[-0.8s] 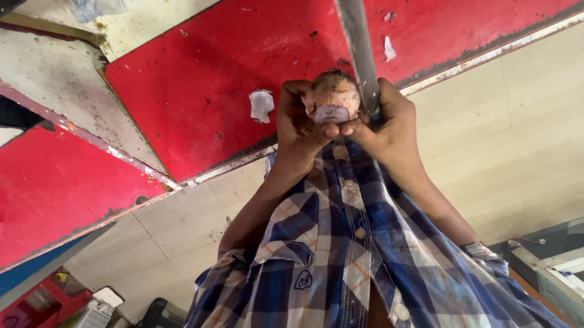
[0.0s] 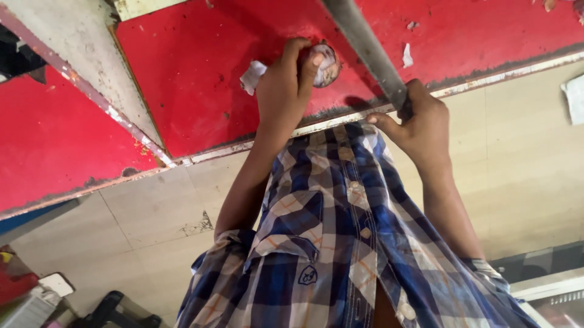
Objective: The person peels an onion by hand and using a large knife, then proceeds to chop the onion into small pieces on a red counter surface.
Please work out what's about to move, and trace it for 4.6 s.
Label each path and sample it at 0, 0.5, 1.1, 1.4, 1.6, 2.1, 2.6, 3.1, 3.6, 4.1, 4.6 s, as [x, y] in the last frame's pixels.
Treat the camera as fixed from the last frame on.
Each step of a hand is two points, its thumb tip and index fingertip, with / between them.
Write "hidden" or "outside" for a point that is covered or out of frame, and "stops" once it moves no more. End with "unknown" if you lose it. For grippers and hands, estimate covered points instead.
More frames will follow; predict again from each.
red onion: [321, 65] [336, 66] [349, 57] [350, 65] [342, 63] [310, 51] [307, 61] [317, 47] [314, 45] [313, 57] [308, 28]
large knife: [370, 53] [376, 41] [362, 32] [362, 34] [353, 38] [337, 74] [360, 49] [328, 36] [339, 56] [351, 66] [348, 47]
round onion end slice: hidden hidden hidden hidden hidden [344, 49] [377, 24] stops
small onion trimming: hidden hidden hidden hidden hidden hidden hidden hidden [327, 39] [354, 43] [357, 37]
left hand: [319, 57]/[307, 41] [337, 68]/[335, 38] [355, 59]/[350, 37] [348, 71]/[350, 46] [349, 79]/[342, 44] [313, 59]/[298, 35] [310, 84]/[287, 53] [330, 58]/[301, 56] [325, 53]/[299, 49] [317, 76]/[291, 66] [321, 41]/[293, 13]
right hand: [362, 119]/[403, 109] [379, 96]/[390, 105] [369, 114]/[384, 55] [369, 118]/[382, 57] [368, 126]/[379, 67] [361, 147]/[366, 95] [376, 129]/[384, 78] [357, 127]/[359, 76] [373, 138]/[362, 84] [383, 140]/[378, 94] [379, 135]/[376, 83]

